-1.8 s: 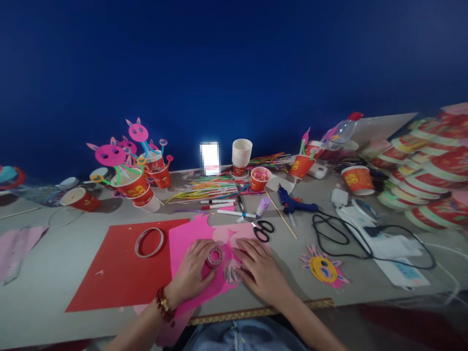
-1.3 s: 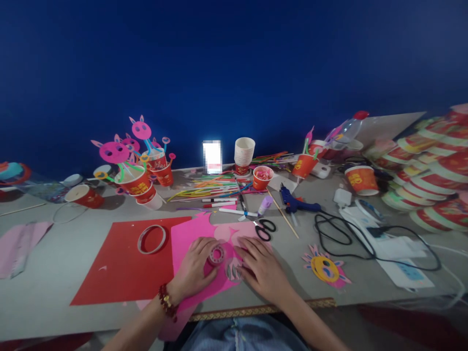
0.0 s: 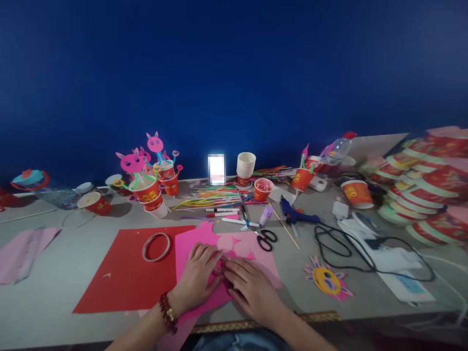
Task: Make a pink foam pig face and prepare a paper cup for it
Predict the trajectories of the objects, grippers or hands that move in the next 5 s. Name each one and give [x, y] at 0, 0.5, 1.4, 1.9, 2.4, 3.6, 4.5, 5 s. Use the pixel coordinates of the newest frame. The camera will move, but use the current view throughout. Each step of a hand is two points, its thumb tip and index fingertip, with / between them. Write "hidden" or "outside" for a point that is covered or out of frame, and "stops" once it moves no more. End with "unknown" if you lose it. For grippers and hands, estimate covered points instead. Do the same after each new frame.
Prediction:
black marker pen: hidden hidden hidden [233, 198] [235, 242] hidden [245, 250] [245, 252]
black marker cap: hidden hidden hidden hidden [227, 256] [207, 232] [216, 224] [216, 224]
left hand: [221, 274]/[227, 255] [223, 271]/[227, 260] [222, 270]/[225, 262] [222, 272]/[224, 262] [223, 270]/[222, 257] [212, 238]/[210, 243] [216, 285]/[228, 270] [216, 285]/[228, 270]
right hand: [229, 290]/[221, 274] [245, 252]/[238, 249] [236, 211]/[234, 207] [236, 202]/[237, 196] [228, 242]/[231, 245] unknown

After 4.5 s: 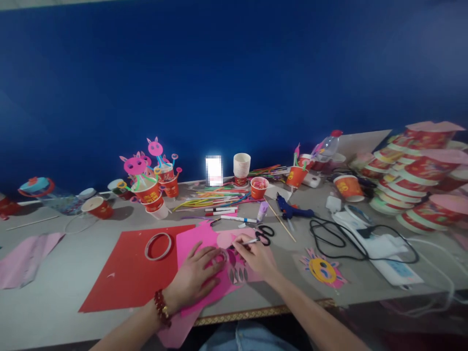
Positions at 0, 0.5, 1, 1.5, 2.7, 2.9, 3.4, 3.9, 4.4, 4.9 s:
black marker pen: [243, 244] [243, 246] [246, 274] [245, 281] [240, 268] [241, 267] [222, 230] [213, 235] [231, 235] [248, 266]
left hand: [216, 278]/[228, 263] [217, 278]/[228, 263] [214, 273]/[228, 263] [211, 269]/[228, 264] [216, 270]/[227, 262] [218, 275]/[228, 260] [221, 280]/[227, 258] stops
right hand: [235, 243]/[236, 251] [234, 245]/[234, 252] [235, 268]/[232, 274] [231, 275]/[227, 277] [231, 261]/[220, 249] [232, 262]/[222, 252] [217, 227]/[218, 239] [209, 236]/[211, 247] [225, 232]/[228, 244] [238, 262]/[235, 268]

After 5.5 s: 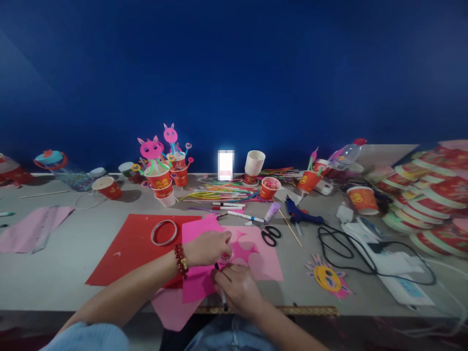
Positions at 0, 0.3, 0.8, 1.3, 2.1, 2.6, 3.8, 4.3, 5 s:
small clear tape roll: [227, 253] [227, 252] [228, 254] [228, 250] [227, 251] [227, 251] [222, 250] [211, 229] [200, 208]
black marker pen: [221, 285] [218, 282] [257, 270] [227, 229] [202, 235] [210, 226] [256, 260] [265, 262] [277, 258]
left hand: [223, 252]/[226, 259] [224, 255]/[226, 259] [223, 256]/[224, 260] [228, 271]/[232, 252] [240, 294]/[232, 256] [239, 294]/[234, 255] [224, 250]/[228, 244] [195, 211]/[198, 202] [208, 217]/[209, 208]
right hand: [217, 280]/[213, 277] [220, 278]/[213, 270] [245, 265]/[241, 270] [222, 229]/[223, 235] [207, 246]/[211, 248] [211, 233]/[214, 235] [248, 256]/[236, 248] [253, 257]/[239, 245] [253, 251]/[242, 240]

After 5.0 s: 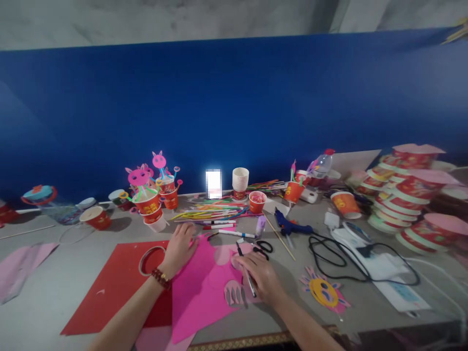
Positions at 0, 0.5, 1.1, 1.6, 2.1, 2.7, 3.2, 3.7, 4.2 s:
bright pink foam sheet: [202, 283] [202, 283] [205, 281] [207, 246] [203, 237] [199, 227] [194, 226] [187, 271] [194, 261]
black marker pen: [246, 269] [284, 262] [261, 253] stops
black-handled scissors: [261, 248] [261, 248] [261, 248] [260, 248] [259, 249] [261, 252] [246, 251] [245, 286] [239, 267]
left hand: [199, 237]/[199, 228] [206, 256]/[202, 238] [192, 239]/[190, 235] [194, 248]/[194, 245] unknown
right hand: [244, 269]/[232, 259] [297, 265]/[274, 247] [240, 266]/[243, 248] [249, 252]/[245, 247] [264, 252]/[263, 251] [265, 254]/[261, 251] [248, 262]/[245, 256] [244, 295]/[245, 301] [235, 269]/[230, 267]

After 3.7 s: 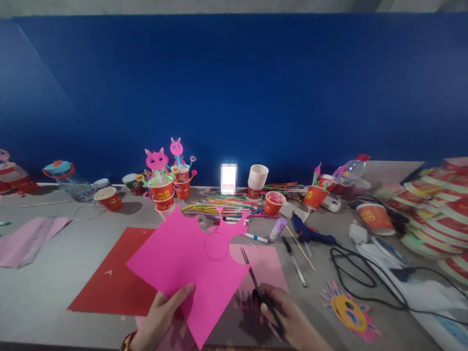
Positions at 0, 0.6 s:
bright pink foam sheet: [193, 266] [201, 257]
black-handled scissors: [257, 292] [254, 271]
left hand: [190, 286]/[191, 288] [201, 278]/[202, 279]
right hand: [259, 303]/[257, 309] [252, 273]/[243, 269]

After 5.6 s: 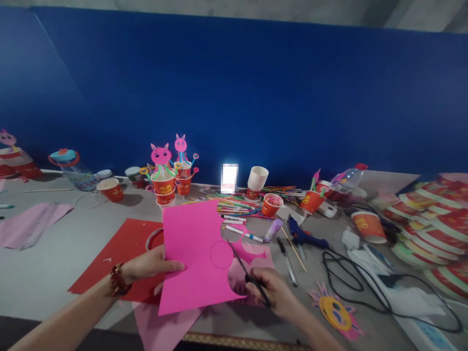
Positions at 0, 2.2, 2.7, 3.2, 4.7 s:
bright pink foam sheet: hidden [198, 255] [198, 256] [199, 255] [220, 229]
right hand: [243, 282]/[260, 293] [243, 292]/[260, 297] [244, 295]/[260, 299] [245, 293]/[262, 299] [238, 284]/[248, 292]

